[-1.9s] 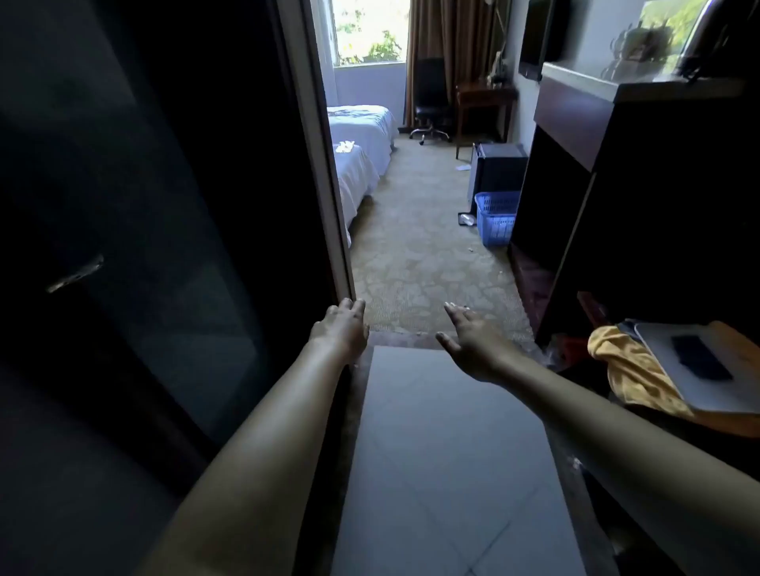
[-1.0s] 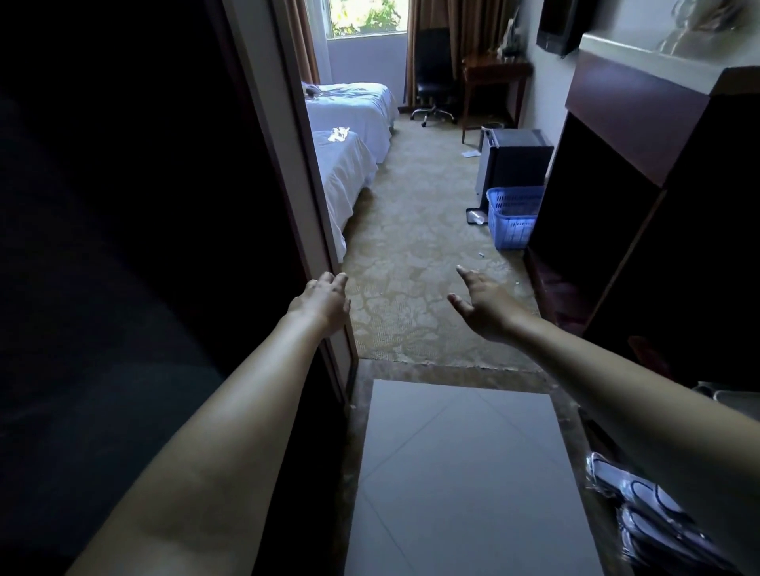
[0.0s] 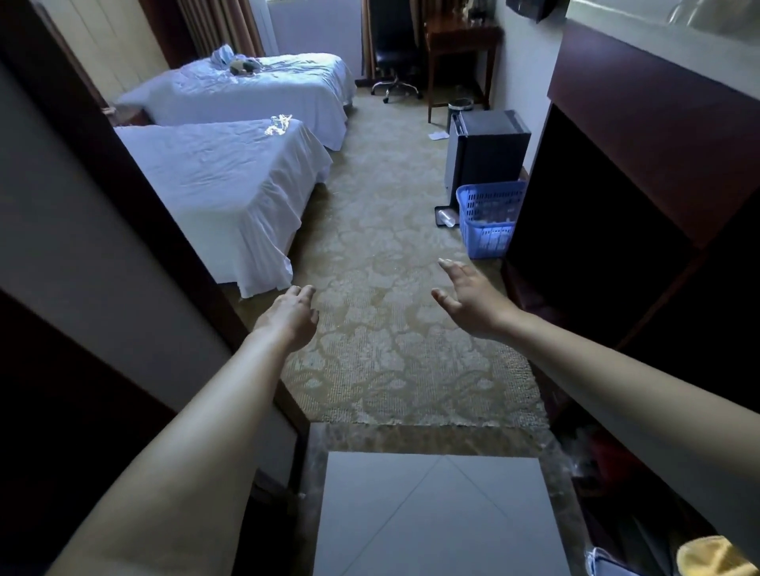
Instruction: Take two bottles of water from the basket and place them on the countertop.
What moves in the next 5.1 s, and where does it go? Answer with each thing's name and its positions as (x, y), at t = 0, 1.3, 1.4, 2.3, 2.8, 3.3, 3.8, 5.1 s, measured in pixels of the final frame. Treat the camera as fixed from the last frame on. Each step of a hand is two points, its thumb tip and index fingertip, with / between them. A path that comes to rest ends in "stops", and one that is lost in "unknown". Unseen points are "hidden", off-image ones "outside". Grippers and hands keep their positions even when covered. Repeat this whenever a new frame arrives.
left hand: (314, 303)/(312, 285) (426, 138)/(426, 129) (429, 132)/(429, 123) (452, 89)/(455, 79) (461, 72)/(465, 63) (472, 69)/(480, 62) (501, 74)/(511, 69) (491, 168)/(502, 167)
right hand: (431, 288)/(439, 258) (475, 142)/(485, 133) (476, 137)/(485, 129) (473, 96)/(480, 90) (476, 85)/(482, 80) (485, 78)/(497, 74) (513, 82)/(528, 78) (492, 176)/(503, 179)

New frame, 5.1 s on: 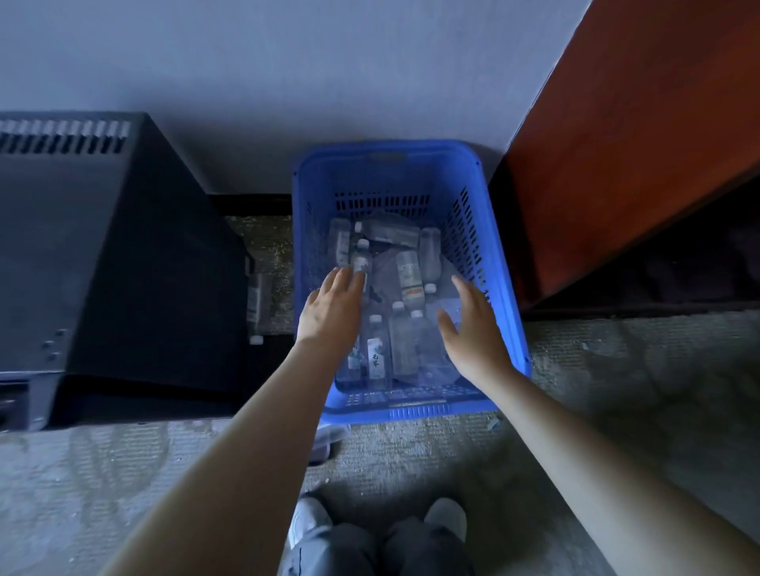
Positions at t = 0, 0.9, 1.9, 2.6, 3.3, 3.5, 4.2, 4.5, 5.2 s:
clear water bottle with white cap: (376, 353) (376, 353) (380, 354) (377, 287) outside hidden hidden hidden hidden
clear water bottle with white cap: (403, 341) (403, 341) (401, 339) (411, 294) outside hidden hidden hidden hidden
left hand: (351, 299)/(356, 262) (377, 331)/(372, 309) (391, 356)/(381, 353) (388, 291)/(371, 279) outside unknown
right hand: (438, 307)/(453, 274) (401, 320)/(409, 307) (393, 342)/(409, 342) (399, 295)/(406, 287) outside unknown

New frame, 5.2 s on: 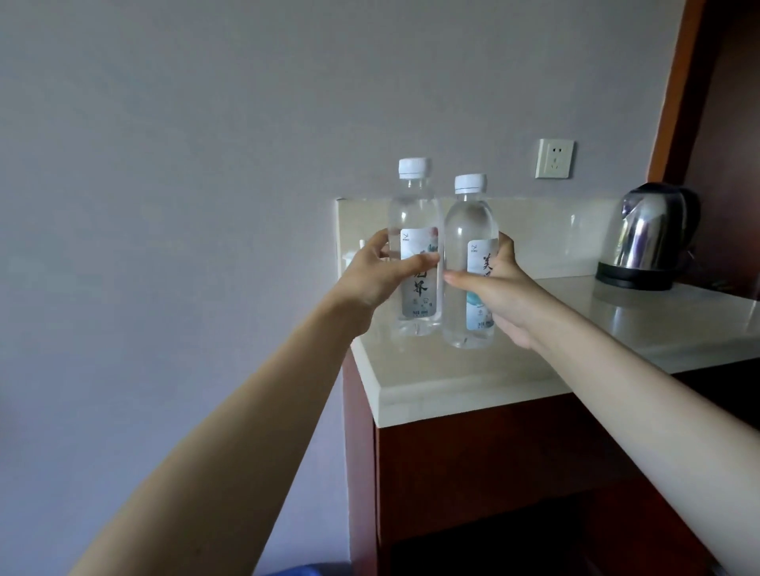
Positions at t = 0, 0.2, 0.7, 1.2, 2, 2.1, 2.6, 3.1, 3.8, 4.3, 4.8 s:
clear water bottle with white cap: (416, 249) (464, 258) (473, 243) (481, 237) (483, 238) (480, 239) (474, 247) (473, 249) (489, 248) hidden hidden
clear water bottle with white cap: (470, 262) (514, 267) (511, 249) (511, 242) (512, 239) (509, 239) (499, 245) (495, 247) (512, 247) hidden hidden
left hand: (445, 260)/(427, 240) (482, 265)/(464, 248) (488, 251)/(474, 239) (495, 245)/(482, 236) (488, 246)/(476, 240) (486, 247)/(472, 241) (479, 252)/(464, 246) (476, 256)/(447, 238) (425, 266)/(411, 258) (237, 390)/(230, 385) (135, 466)/(136, 453)
right hand: (434, 273)/(473, 227) (477, 270)/(508, 238) (487, 257)/(512, 230) (493, 249)/(515, 225) (485, 246)/(502, 227) (482, 247)/(499, 226) (473, 256)/(488, 233) (471, 265)/(497, 233) (429, 268)/(443, 245) (254, 387)/(261, 349) (154, 457)/(166, 427)

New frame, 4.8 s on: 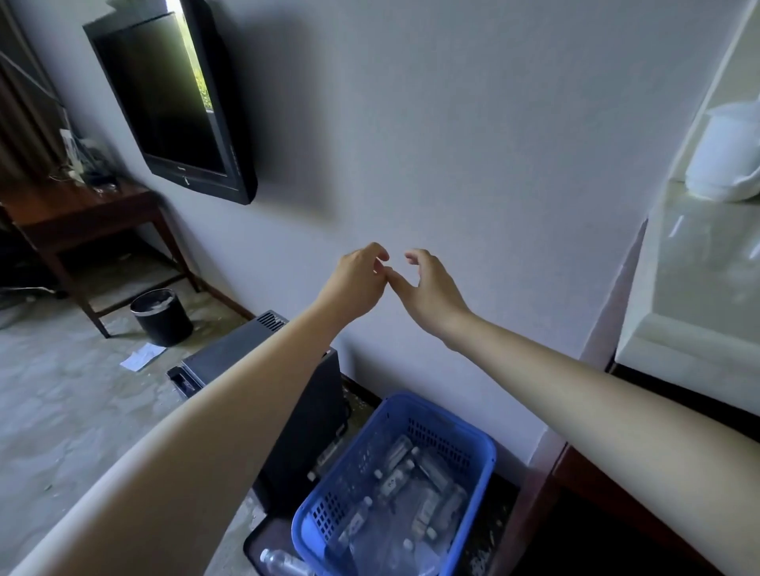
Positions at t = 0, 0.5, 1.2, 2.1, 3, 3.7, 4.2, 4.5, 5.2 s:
clear water bottle with white cap: (424, 515) (424, 515) (424, 515) (424, 515) (424, 515) (421, 515) (412, 529) (398, 533) (385, 541)
left hand: (378, 266)/(383, 259) (384, 267)/(387, 261) (387, 323)/(397, 310) (356, 487)/(362, 470) (359, 530)/(359, 506) (358, 539)/(353, 525) (363, 536)/(358, 524) (364, 536)/(358, 522) (371, 541)/(369, 535)
right hand: (386, 263)/(406, 248) (391, 269)/(408, 256) (403, 347)/(427, 337) (401, 512)/(414, 508) (403, 540)/(415, 541) (404, 526)/(424, 526) (406, 517)/(411, 520) (394, 507)/(403, 505) (366, 548)/(392, 542)

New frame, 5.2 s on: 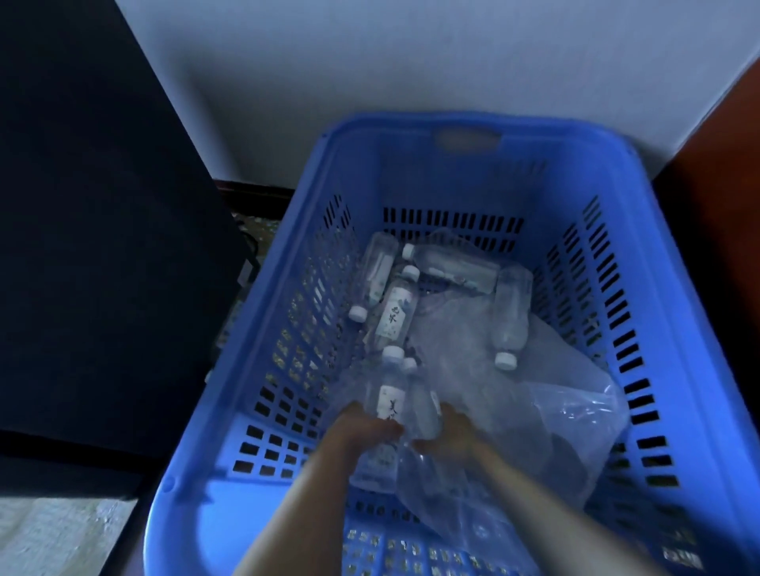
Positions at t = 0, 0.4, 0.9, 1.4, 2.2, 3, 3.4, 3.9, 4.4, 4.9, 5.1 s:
clear water bottle with white cap: (384, 419) (398, 368) hidden hidden hidden hidden hidden hidden hidden hidden hidden
clear water bottle with white cap: (422, 416) (439, 362) outside hidden hidden hidden hidden hidden hidden hidden hidden
left hand: (406, 435)/(391, 422) (410, 379)/(403, 362) (615, 122)/(513, 162) unknown
right hand: (396, 448)/(431, 409) (407, 378)/(442, 360) (663, 75)/(682, 82) unknown

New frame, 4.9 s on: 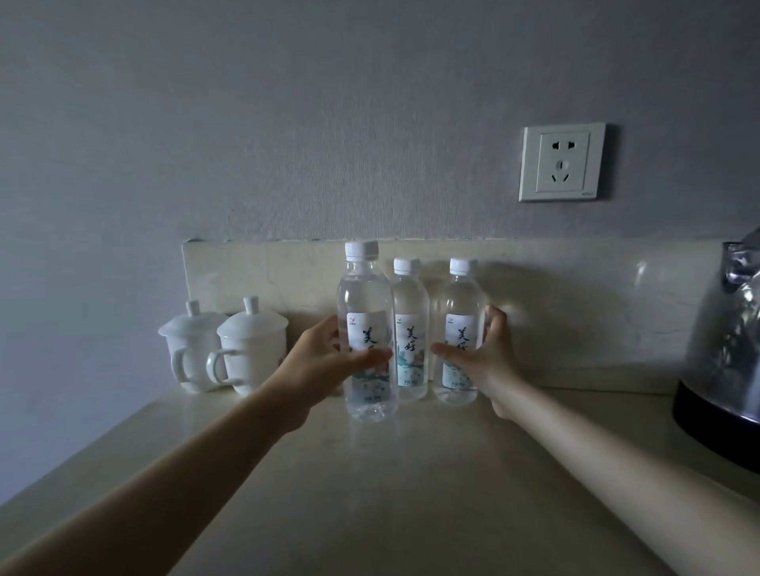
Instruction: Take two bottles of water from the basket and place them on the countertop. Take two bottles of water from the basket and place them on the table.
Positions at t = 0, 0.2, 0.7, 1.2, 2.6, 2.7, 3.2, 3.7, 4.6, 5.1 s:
clear water bottle with white cap: (367, 333) (363, 332) (320, 344) (177, 373) outside outside outside outside outside outside
clear water bottle with white cap: (458, 333) (454, 332) (452, 333) (434, 353) hidden hidden hidden hidden hidden hidden
left hand: (391, 355)/(380, 332) (385, 354)/(374, 333) (341, 363)/(332, 334) (209, 414)/(208, 366) outside outside outside outside outside outside
right hand: (430, 345)/(479, 302) (425, 345)/(476, 301) (416, 344)/(458, 308) (212, 379)/(270, 302) outside outside outside outside outside outside

